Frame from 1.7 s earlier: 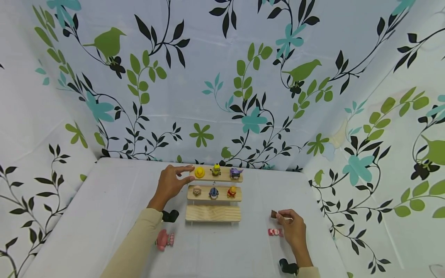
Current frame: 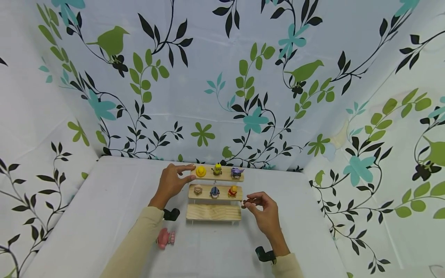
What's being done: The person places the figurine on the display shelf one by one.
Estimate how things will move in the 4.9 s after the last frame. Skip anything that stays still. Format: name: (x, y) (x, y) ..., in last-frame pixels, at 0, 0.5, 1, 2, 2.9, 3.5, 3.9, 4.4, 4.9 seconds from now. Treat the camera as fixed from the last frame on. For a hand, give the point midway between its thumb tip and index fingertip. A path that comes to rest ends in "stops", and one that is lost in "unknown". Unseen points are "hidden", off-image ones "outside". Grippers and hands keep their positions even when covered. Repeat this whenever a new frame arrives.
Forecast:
small brown figurine: (244, 204) (237, 208) (234, 210) stops
small pink and white figurine: (276, 232) (276, 232) (276, 232) hidden (276, 231) (271, 230) (266, 228) (262, 228) (261, 222)
right hand: (243, 199) (234, 206) (229, 206) (252, 209) (275, 226) (270, 227) (266, 229) (258, 228) (255, 220)

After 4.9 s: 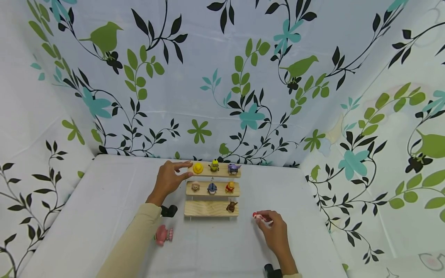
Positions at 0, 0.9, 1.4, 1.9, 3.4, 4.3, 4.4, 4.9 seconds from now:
small pink and white figurine: (258, 217) (229, 205) (217, 202) (213, 206) stops
left hand: (189, 168) (189, 168) (189, 168) (189, 168) (189, 168) (179, 170) (176, 173) (169, 196)
right hand: (252, 216) (225, 202) (211, 200) (208, 202) (233, 189) stops

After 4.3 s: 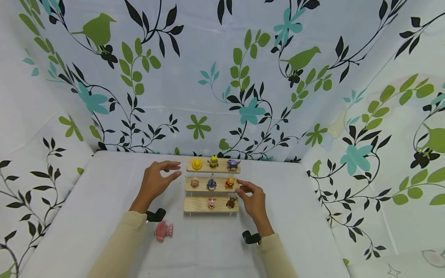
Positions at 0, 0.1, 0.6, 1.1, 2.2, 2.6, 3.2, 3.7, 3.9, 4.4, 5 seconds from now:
pink figurine with green-topped hat: (163, 230) (163, 230) (163, 230) (163, 230) (164, 221) (161, 224) (158, 229) (163, 229) (167, 225) (171, 205) (189, 201)
left hand: (177, 167) (175, 170) (168, 193) (161, 215) (161, 220) (159, 224) (153, 224) (158, 228) (163, 222) (171, 202) (188, 197)

